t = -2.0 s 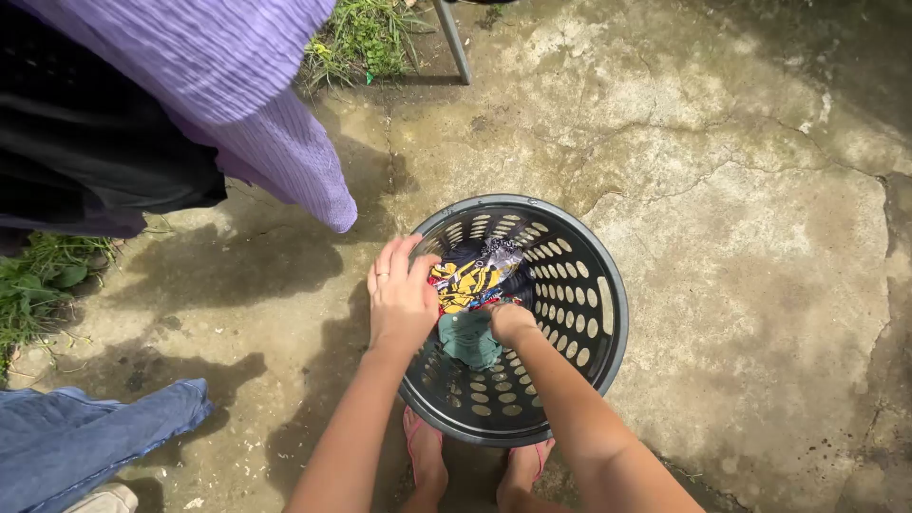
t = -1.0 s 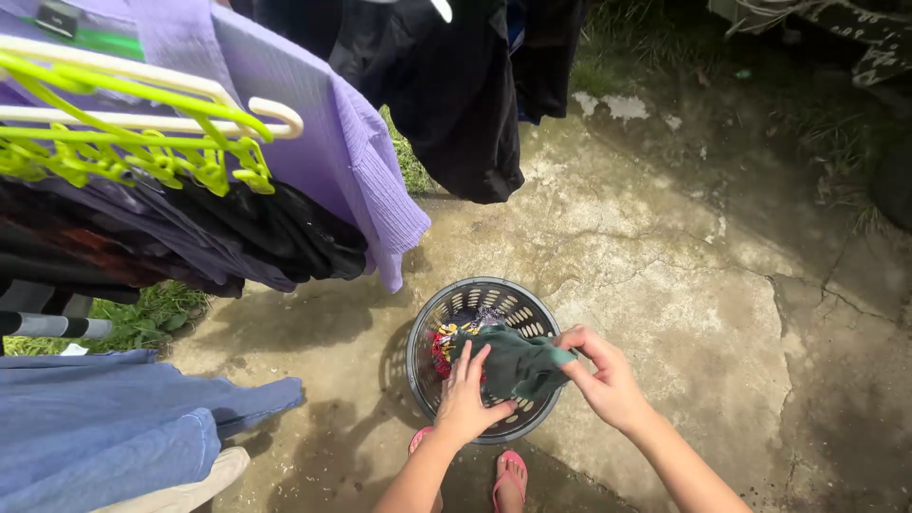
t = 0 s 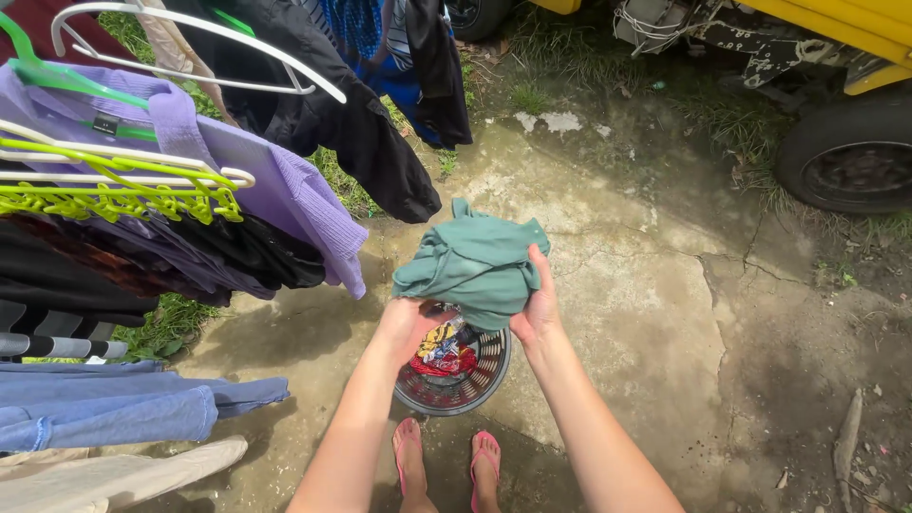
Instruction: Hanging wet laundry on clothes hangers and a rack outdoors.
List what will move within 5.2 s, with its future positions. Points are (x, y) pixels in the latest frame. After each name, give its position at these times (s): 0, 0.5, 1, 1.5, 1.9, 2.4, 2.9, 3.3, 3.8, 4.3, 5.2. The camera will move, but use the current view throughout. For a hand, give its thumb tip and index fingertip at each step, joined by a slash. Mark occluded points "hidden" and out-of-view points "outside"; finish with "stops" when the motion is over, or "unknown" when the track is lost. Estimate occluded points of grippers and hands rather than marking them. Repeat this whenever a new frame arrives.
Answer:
green polo shirt: (473, 265) (469, 270) (485, 224) (451, 322) (446, 275) (344, 397) outside outside outside outside outside
left hand: (426, 282)/(444, 270) (421, 240)/(448, 226) (533, 325)/(551, 316) (480, 367)/(480, 359) (395, 292)/(379, 293) (105, 493)/(109, 503) outside outside outside outside outside
right hand: (537, 246)/(503, 239) (521, 282)/(501, 248) (515, 223)/(499, 208) (414, 297)/(422, 291) (469, 196)/(469, 219) (396, 176)/(389, 179) outside unknown

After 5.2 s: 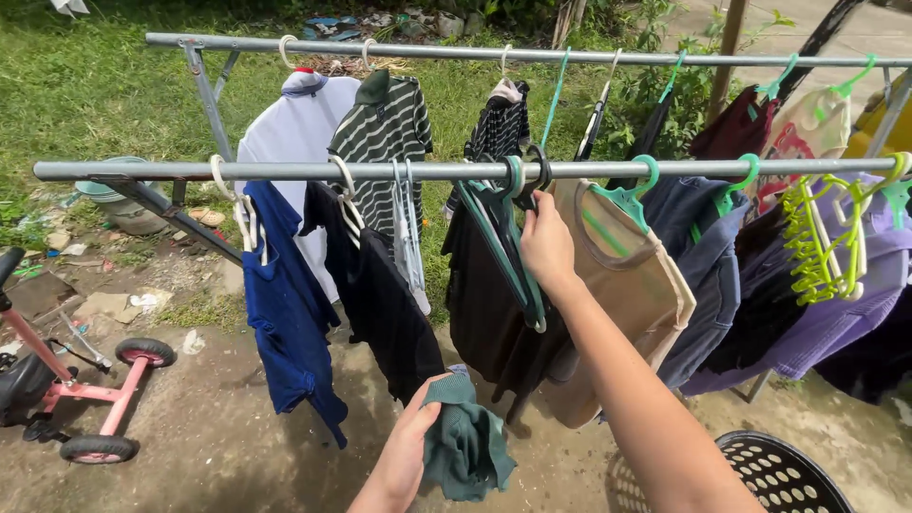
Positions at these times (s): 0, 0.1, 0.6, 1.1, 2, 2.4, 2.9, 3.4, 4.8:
green polo shirt: (465, 442) (460, 444) (500, 455) (671, 460) outside (856, 494) outside (700, 458) outside
black plastic hanger: (524, 207) (538, 213) outside outside outside outside outside outside outside
left hand: (438, 403)/(461, 379) (438, 396)/(463, 375) (536, 382)/(552, 375) (794, 489)/(802, 464) outside outside/(887, 267) (847, 499)/(818, 466) (831, 406)/(841, 373) (730, 348)/(719, 336)
right hand: (530, 210)/(538, 195) (546, 226)/(555, 208) outside outside/(758, 505) outside outside outside (781, 485)/(787, 482) outside

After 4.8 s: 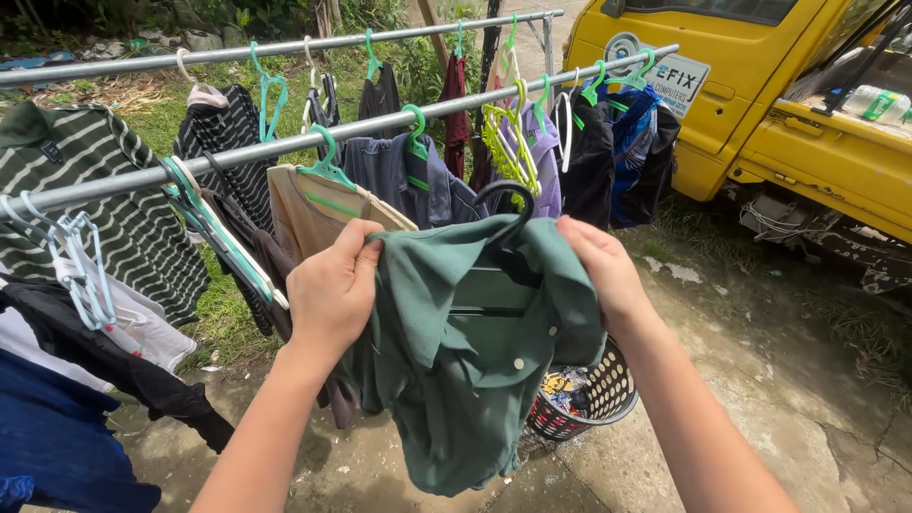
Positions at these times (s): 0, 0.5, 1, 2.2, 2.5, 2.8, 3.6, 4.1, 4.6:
green polo shirt: (463, 349) (458, 358) (464, 338) (465, 340) (415, 370) (301, 389) (153, 321) (127, 277) hidden
black plastic hanger: (496, 256) (476, 257) (508, 248) (482, 248) (410, 281) (274, 283) (99, 214) (43, 196) hidden
left hand: (377, 239)/(377, 234) (423, 265)/(401, 227) (363, 197)/(380, 190) (415, 297)/(392, 312) (341, 308)/(334, 315) (218, 313)/(188, 292) (186, 440)/(203, 432) (307, 452)/(313, 446) (489, 413)/(494, 412)
right hand: (565, 226)/(541, 228) (522, 294)/(532, 279) (539, 290)/(545, 266) (550, 281)/(536, 250) (488, 345)/(449, 336) (347, 364)/(317, 354) (148, 285)/(164, 264) (210, 381)/(224, 332) (576, 418)/(575, 414)

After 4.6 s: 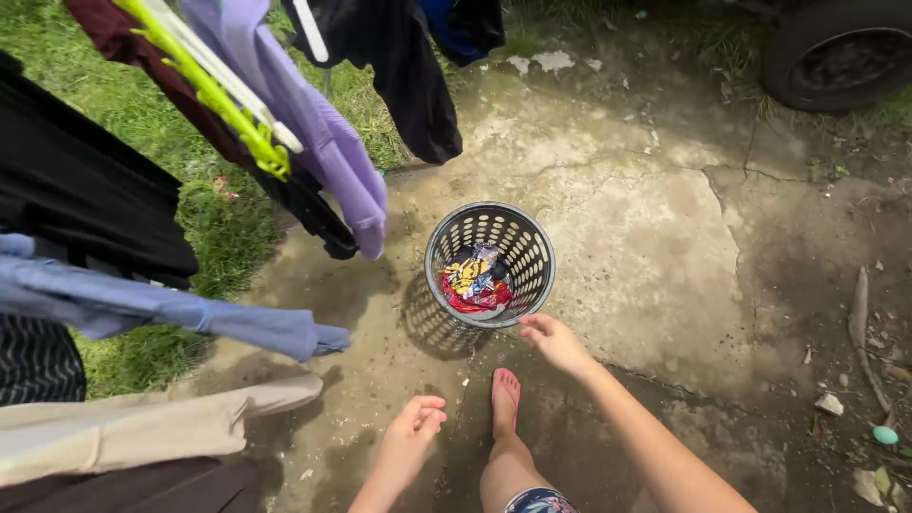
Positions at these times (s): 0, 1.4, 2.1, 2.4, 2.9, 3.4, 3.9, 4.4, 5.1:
multicolored printed jersey: (472, 279) (478, 269) (579, 206) (534, 201) (525, 177) (521, 193) (501, 162) (543, 163) (557, 124)
left hand: (437, 415)/(442, 403) (472, 285)/(454, 256) (589, 229)/(570, 201) (492, 180)/(537, 204) (536, 165)/(519, 157) (534, 179)/(520, 161) (475, 157)/(465, 155) (449, 168)/(448, 179) (526, 274)/(453, 211)
right hand: (526, 331)/(520, 320) (484, 279)/(485, 272) (592, 197)/(578, 197) (536, 195)/(547, 178) (554, 156)/(532, 159) (523, 181)/(507, 186) (561, 154)/(564, 167) (668, 26)/(681, 25) unknown

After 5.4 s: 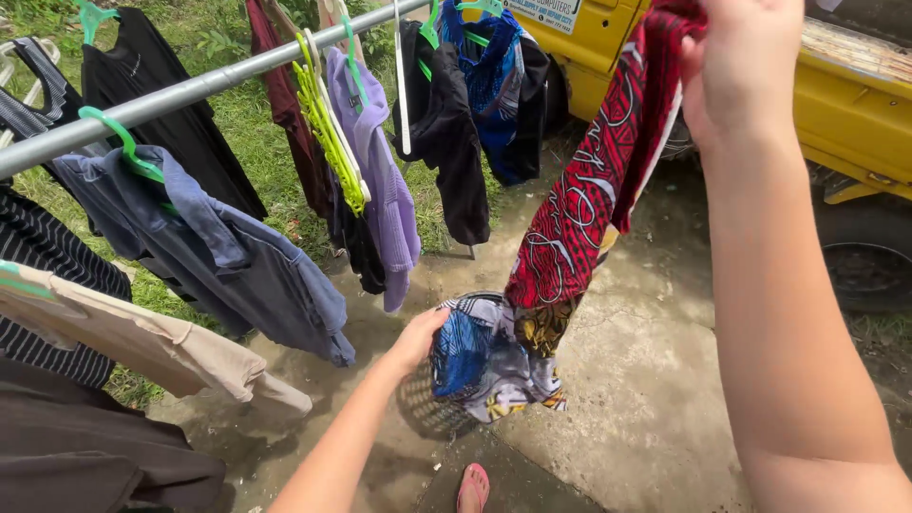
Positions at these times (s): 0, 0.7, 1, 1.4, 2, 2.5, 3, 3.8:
multicolored printed jersey: (549, 278) (389, 297) (389, 314) (323, 422) (207, 505) outside outside outside
left hand: (449, 310)/(463, 317) (403, 331)/(378, 278) (304, 326)/(305, 309) (313, 349)/(299, 330) outside outside outside outside

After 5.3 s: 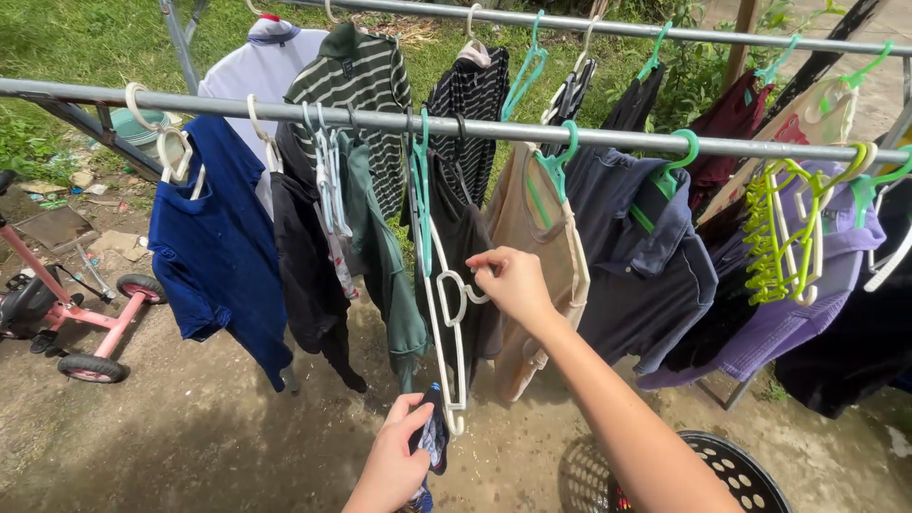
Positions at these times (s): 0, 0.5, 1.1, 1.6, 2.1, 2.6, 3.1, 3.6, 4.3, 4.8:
multicolored printed jersey: (429, 442) (527, 422) (847, 473) (865, 509) (730, 402) (879, 474) (863, 483) (790, 397) outside outside
white plastic hanger: (449, 313) (728, 452) outside outside (854, 301) (876, 309) outside outside outside hidden
left hand: (418, 449)/(433, 411) (520, 402)/(543, 371) (890, 472)/outside outside (761, 263)/(739, 247) (757, 288)/(742, 272) (848, 321)/(823, 306) (620, 418)/(575, 384) (808, 430)/(787, 420) outside/(825, 16)
right hand: (483, 267)/(476, 257) (882, 449)/(865, 419) outside outside (867, 468)/(876, 460) outside outside outside outside outside

